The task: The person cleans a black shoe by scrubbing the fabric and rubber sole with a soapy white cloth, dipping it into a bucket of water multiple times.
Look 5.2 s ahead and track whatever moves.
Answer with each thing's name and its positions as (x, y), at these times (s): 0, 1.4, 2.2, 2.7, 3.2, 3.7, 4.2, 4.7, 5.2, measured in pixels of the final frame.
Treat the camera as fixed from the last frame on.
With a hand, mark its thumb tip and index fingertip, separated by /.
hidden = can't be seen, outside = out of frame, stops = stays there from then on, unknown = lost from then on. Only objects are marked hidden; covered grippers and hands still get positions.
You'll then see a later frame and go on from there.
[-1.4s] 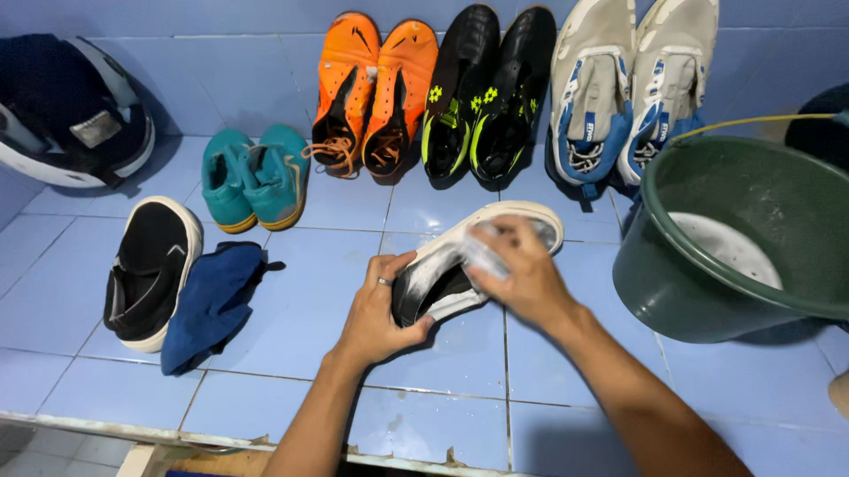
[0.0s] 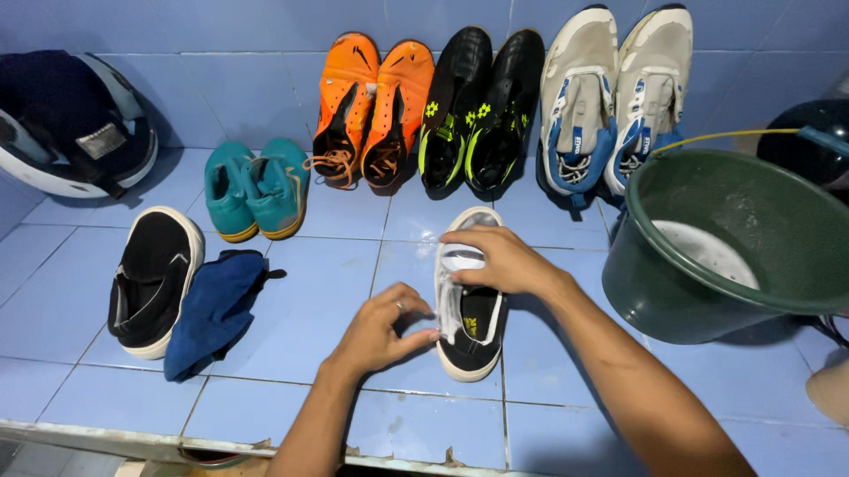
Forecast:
soapy black slip-on shoe: (470, 299) (408, 272) (437, 251) (420, 235) (428, 243) (421, 244) stops
white scrub brush: (462, 260) (508, 256) (512, 212) (467, 233) (490, 206) (485, 213) (455, 249) (471, 232) (490, 211)
left hand: (441, 341)/(434, 322) (444, 307)/(426, 310) (439, 277)/(418, 278) (428, 262)/(407, 268) (432, 269)/(413, 271) (424, 268)/(408, 270) (424, 266)/(405, 267) stops
right hand: (455, 286)/(439, 245) (496, 273)/(516, 233) (504, 242)/(509, 190) (463, 264)/(451, 226) (479, 232)/(476, 191) (480, 241)/(471, 205) (454, 280)/(433, 258) (464, 266)/(449, 232) (482, 240)/(476, 200)

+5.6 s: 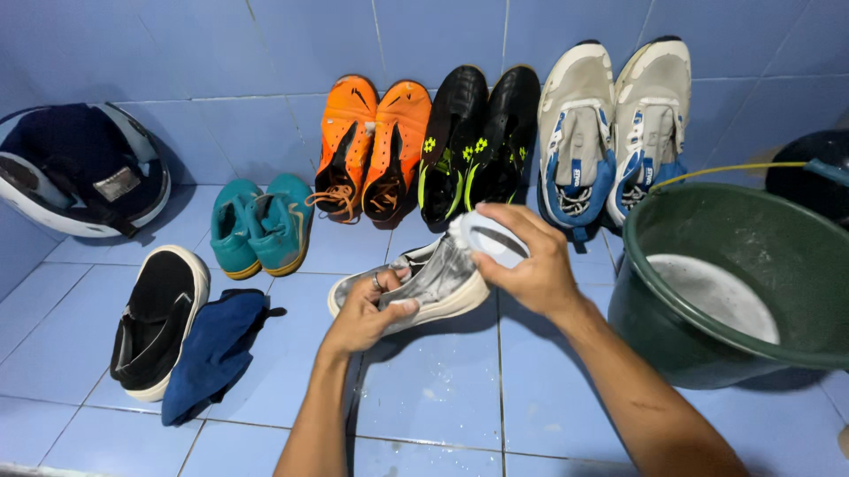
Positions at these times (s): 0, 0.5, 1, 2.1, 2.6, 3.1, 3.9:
soapy black slip-on shoe: (418, 284) (419, 284) (419, 283) (409, 278) (401, 301) (402, 307) (404, 316)
white scrub brush: (490, 240) (495, 241) (497, 239) (470, 274) (487, 315) (484, 313) (489, 309)
left hand: (419, 314)/(401, 314) (417, 313)/(398, 313) (419, 314)/(401, 313) (418, 306)/(401, 308) (450, 330)/(439, 316) (450, 337)/(446, 325) (454, 333)/(456, 324)
right hand: (476, 260)/(481, 216) (476, 263)/(483, 213) (483, 262)/(489, 217) (461, 303)/(461, 275) (481, 339)/(470, 311) (481, 340)/(480, 309) (481, 335)/(479, 303)

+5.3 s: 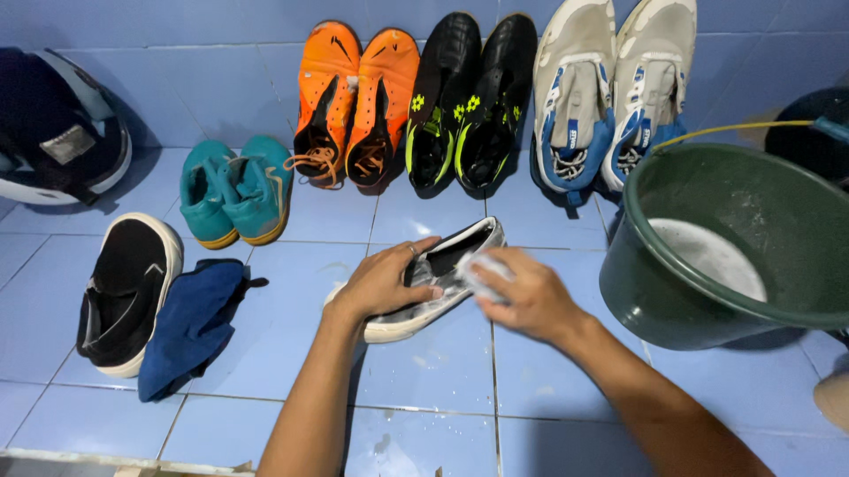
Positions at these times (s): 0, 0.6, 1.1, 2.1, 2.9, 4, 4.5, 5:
white scrub brush: (486, 276) (491, 284) (505, 259) (502, 262) (482, 279) (497, 256) (468, 288) (493, 259)
right hand: (480, 302)/(472, 277) (488, 310)/(475, 285) (500, 282)/(504, 247) (498, 286)/(499, 249) (480, 307)/(466, 275) (491, 285)/(483, 252) (465, 315)/(454, 286) (486, 286)/(483, 250)

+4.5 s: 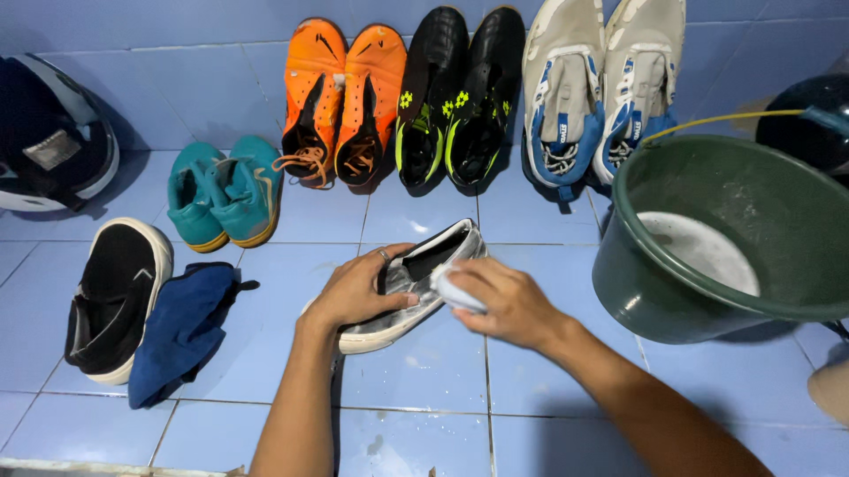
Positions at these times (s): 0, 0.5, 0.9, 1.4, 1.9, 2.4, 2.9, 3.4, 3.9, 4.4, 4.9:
white scrub brush: (458, 288) (482, 257) (457, 284) (461, 268) (432, 291) (434, 294) (489, 262) (459, 286) (486, 257) (451, 295) (467, 270)
left hand: (414, 310)/(415, 254) (414, 309)/(414, 252) (413, 308)/(414, 249) (413, 307)/(413, 249) (415, 330)/(412, 250) stops
right hand: (456, 314)/(443, 286) (476, 285)/(472, 248) (455, 310)/(446, 271) (456, 298)/(448, 262) (432, 321)/(415, 275) (432, 327)/(418, 286) (483, 288)/(478, 249) (455, 313)/(440, 279) (479, 284)/(474, 246) (448, 320)/(436, 284) (461, 296)/(458, 251)

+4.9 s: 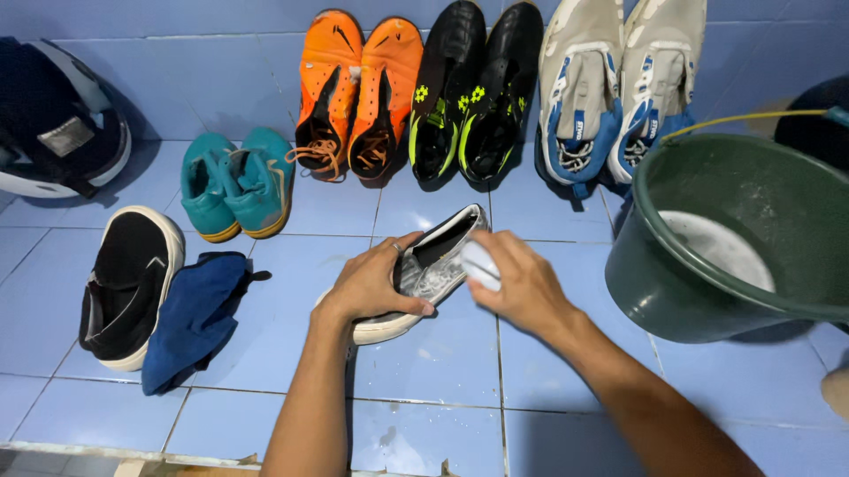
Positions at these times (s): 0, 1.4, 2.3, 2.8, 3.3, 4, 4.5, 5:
soapy black slip-on shoe: (410, 276) (412, 276) (412, 276) (411, 274) (414, 276) (424, 263) (445, 302) (429, 293)
white scrub brush: (480, 265) (462, 287) (485, 268) (492, 255) (482, 259) (455, 284) (483, 263) (507, 251)
left hand: (432, 323)/(423, 241) (432, 322)/(423, 241) (433, 323)/(423, 241) (433, 323)/(421, 241) (399, 357)/(391, 255) (429, 344)/(393, 253) (412, 320)/(404, 277) (397, 317)/(394, 302)
right hand: (474, 291)/(472, 246) (454, 315)/(446, 280) (478, 293)/(475, 259) (483, 279)/(484, 244) (474, 284)/(475, 239) (452, 311)/(439, 263) (480, 292)/(469, 246) (501, 277)/(497, 230)

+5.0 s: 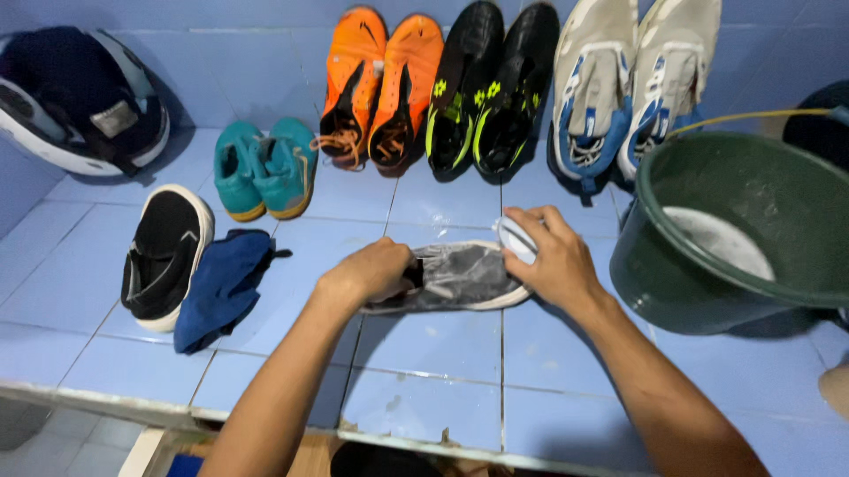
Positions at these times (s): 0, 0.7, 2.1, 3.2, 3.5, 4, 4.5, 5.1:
soapy black slip-on shoe: (440, 277) (448, 282) (435, 247) (442, 242) (440, 241) stops
white scrub brush: (516, 240) (516, 238) (500, 225) (463, 259) (477, 243) (504, 231) stops
left hand: (409, 298)/(406, 285) (432, 246)/(451, 265) (395, 246)/(475, 228) (389, 255)/(484, 245) (386, 246)/(481, 234) (364, 244)/(451, 252) (360, 242)/(456, 249) (358, 243)/(433, 259)
right hand: (509, 264)/(507, 219) (507, 260)/(507, 222) (487, 243)/(496, 209) (444, 284)/(447, 244) (465, 266)/(473, 234) (497, 251)/(504, 220) (496, 255)/(505, 220) (494, 261)/(496, 222)

